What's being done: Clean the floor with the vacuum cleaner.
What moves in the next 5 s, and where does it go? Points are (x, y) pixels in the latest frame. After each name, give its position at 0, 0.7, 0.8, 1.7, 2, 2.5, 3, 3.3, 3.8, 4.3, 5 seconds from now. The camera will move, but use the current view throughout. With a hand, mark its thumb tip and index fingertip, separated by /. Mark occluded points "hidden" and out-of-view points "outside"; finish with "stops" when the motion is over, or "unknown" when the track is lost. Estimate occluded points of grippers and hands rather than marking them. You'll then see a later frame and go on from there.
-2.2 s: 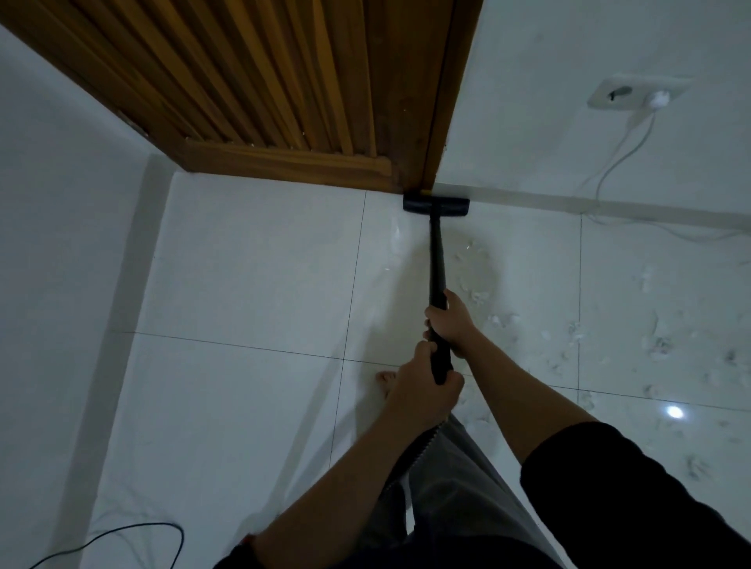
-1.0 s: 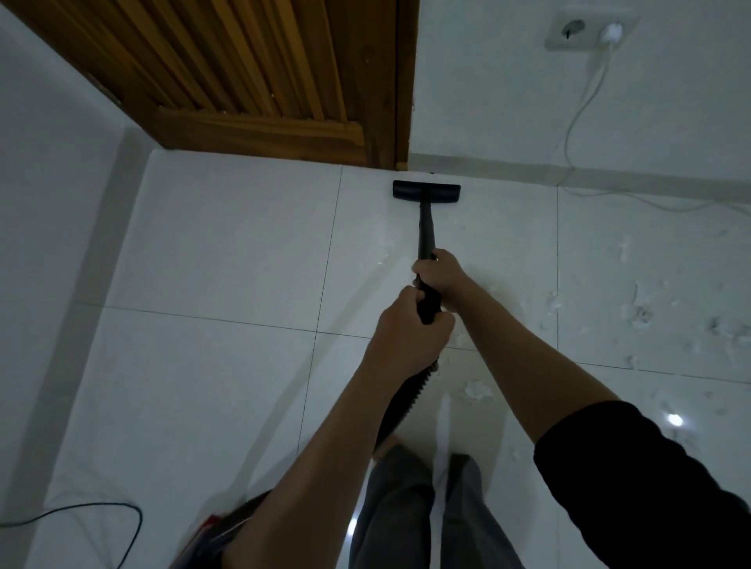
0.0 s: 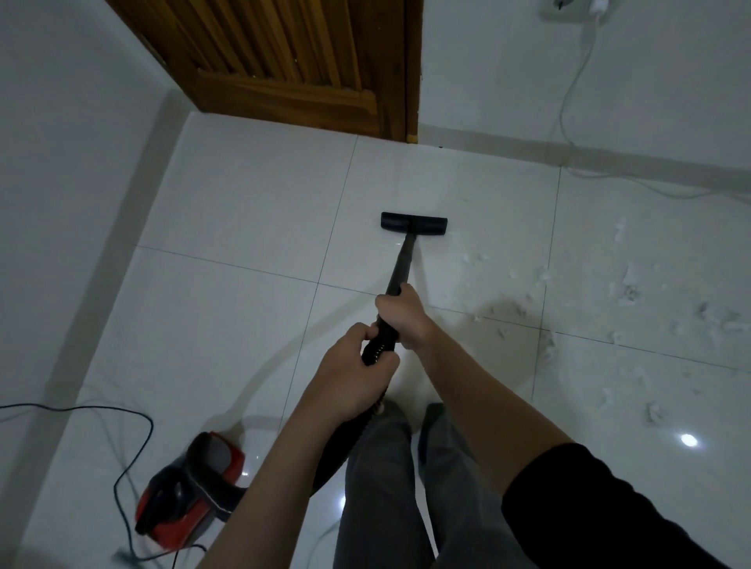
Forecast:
black vacuum wand with floor nozzle and hose: (399, 276) (343, 382) (328, 402) (281, 532) outside outside outside outside outside outside outside
left hand: (389, 352)/(388, 336) (317, 495)/(321, 469) (298, 517)/(300, 492) outside outside outside outside outside outside outside outside
right hand: (381, 306)/(384, 295) (337, 398)/(340, 384) (323, 413)/(327, 403) (285, 531)/(292, 513) outside/(295, 553) outside outside outside outside outside outside

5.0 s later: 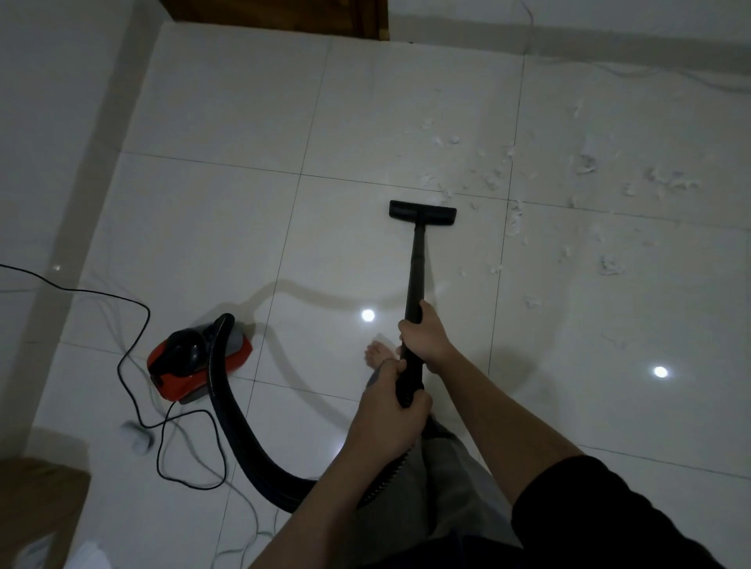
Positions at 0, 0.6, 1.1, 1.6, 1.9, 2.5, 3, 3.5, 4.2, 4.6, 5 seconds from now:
black vacuum wand with floor nozzle and hose: (415, 291) (418, 225) (430, 182) (414, 164) (405, 156) (422, 83) (426, 44) outside outside outside outside
left hand: (423, 388)/(418, 371) (421, 310)/(412, 294) (434, 257)/(433, 246) (416, 232)/(413, 218) (407, 214)/(402, 207) (419, 132)/(416, 118) (423, 80)/(418, 73) (426, 15)/(416, 14) outside outside outside
right hand: (404, 328)/(407, 312) (405, 268)/(412, 252) (412, 231)/(420, 214) (403, 215)/(415, 196) (395, 207)/(406, 188) (406, 137)/(413, 122) (411, 99)/(420, 87) (413, 57)/(424, 45) (423, 2)/outside outside (443, 6)/(446, 8)

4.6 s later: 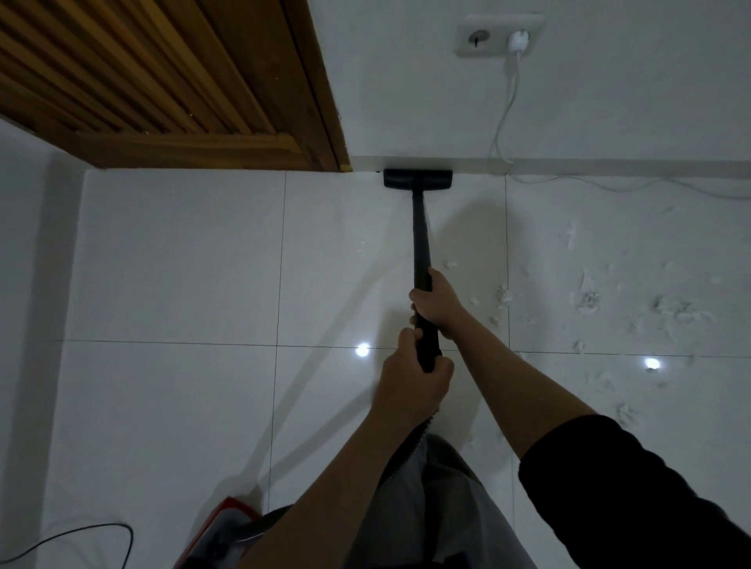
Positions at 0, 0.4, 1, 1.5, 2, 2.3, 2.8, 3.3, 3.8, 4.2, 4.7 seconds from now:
black vacuum wand with floor nozzle and hose: (422, 258) (439, 273) (512, 288) (535, 280) (575, 372) (592, 445) (594, 521) outside outside outside outside
left hand: (442, 352)/(430, 336) (465, 372)/(450, 352) (543, 389)/(527, 370) (577, 373)/(554, 353) (643, 496)/(618, 471) outside/(637, 561) outside outside outside outside outside
right hand: (416, 295)/(419, 288) (431, 309)/(433, 295) (494, 317)/(492, 301) (516, 307)/(513, 293) (539, 387)/(539, 371) (548, 451)/(557, 427) (548, 514)/(554, 485) outside/(533, 552) outside outside outside

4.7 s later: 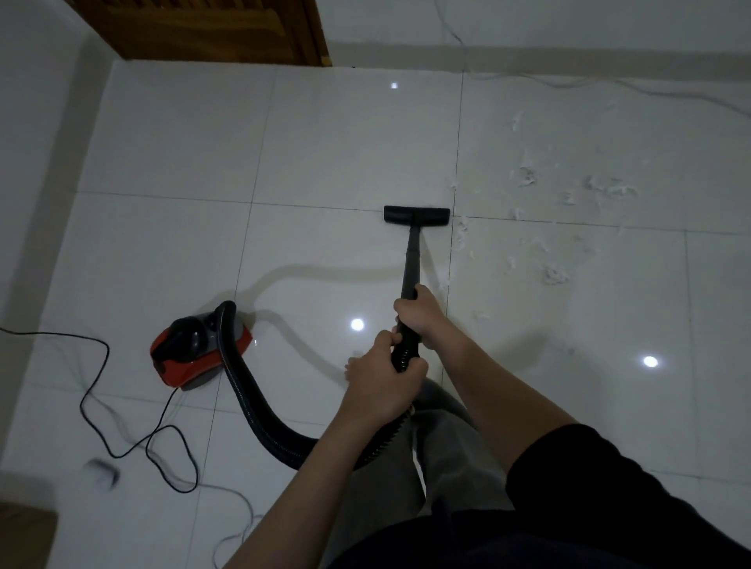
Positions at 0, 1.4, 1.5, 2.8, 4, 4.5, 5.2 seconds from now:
black vacuum wand with floor nozzle and hose: (411, 277) (360, 425) (357, 436) (497, 554) (539, 484) (533, 486) (517, 370)
red and black vacuum canister: (198, 347) (144, 451) (142, 457) (247, 361) stops
left hand: (420, 359)/(415, 345) (349, 556)/(347, 527) outside/(342, 543) outside outside outside (561, 488)/(550, 467)
right hand: (399, 308)/(401, 298) (354, 441)/(364, 413) (350, 451)/(363, 420) (472, 555)/(479, 524) (507, 489)/(514, 462) (505, 496)/(508, 466) (496, 394)/(493, 381)

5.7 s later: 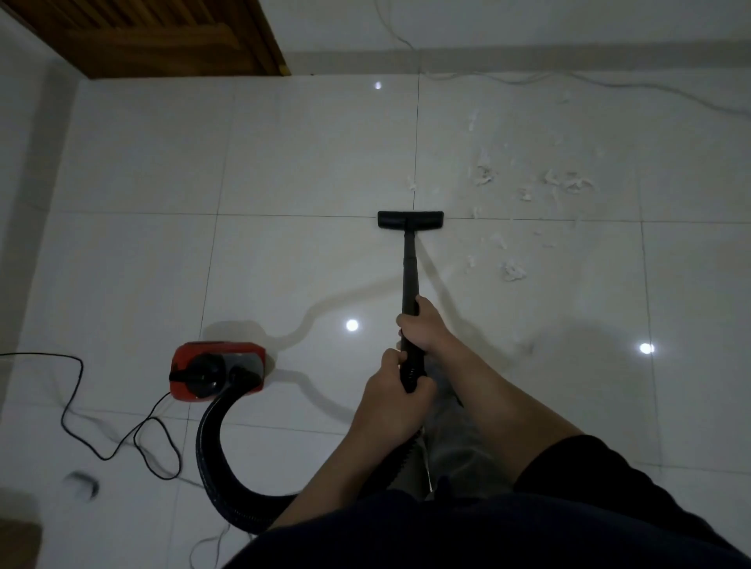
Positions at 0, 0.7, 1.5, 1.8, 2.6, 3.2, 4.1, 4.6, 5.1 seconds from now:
black vacuum wand with floor nozzle and hose: (411, 287) (407, 196) (417, 87) (424, 44) (435, 7) (447, 7) (490, 13) (494, 31) (509, 69)
red and black vacuum canister: (218, 371) (218, 371) (229, 200) (252, 150) (235, 339) stops
left hand: (427, 376)/(423, 366) (416, 257)/(406, 245) (424, 119)/(418, 113) (429, 73)/(423, 67) (444, 26)/(437, 25) (461, 36)/(454, 30) (514, 32)/(496, 41) (519, 53)/(500, 56) (540, 100)/(532, 92)
right hand: (402, 323)/(407, 305) (399, 239)/(406, 222) (405, 141)/(414, 129) (409, 101)/(415, 89) (422, 59)/(429, 59) (434, 61)/(440, 47) (482, 59)/(484, 62) (484, 77)/(485, 80) (499, 113)/(500, 113)

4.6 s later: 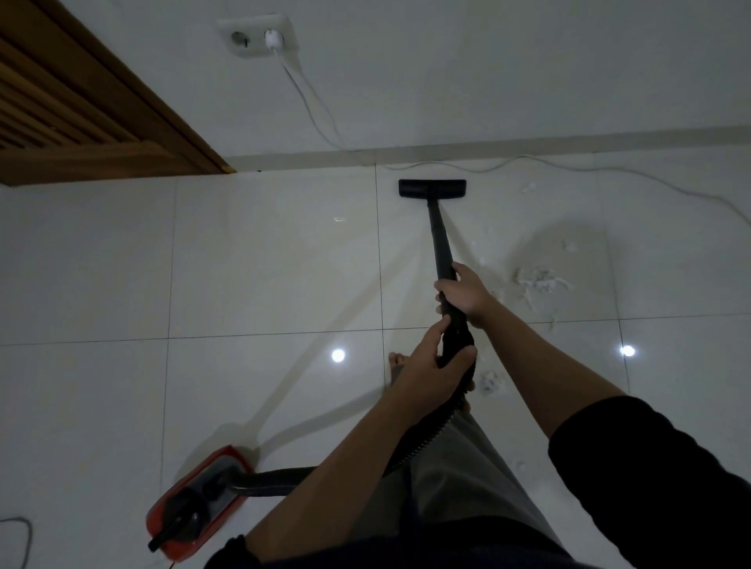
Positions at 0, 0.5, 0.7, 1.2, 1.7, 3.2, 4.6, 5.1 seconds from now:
black vacuum wand with floor nozzle and hose: (444, 258) (464, 335) (476, 370) (516, 432) (553, 506) outside outside outside
red and black vacuum canister: (199, 501) (199, 501) (199, 501) (211, 552) (230, 565) outside stops
left hand: (473, 347)/(452, 316) (503, 455)/(493, 411) (520, 499)/(515, 458) outside/(546, 523) outside outside outside outside
right hand: (438, 287)/(440, 278) (459, 345)/(460, 332) (466, 374)/(466, 363) (496, 431)/(494, 412) (527, 503)/(519, 470) outside outside outside

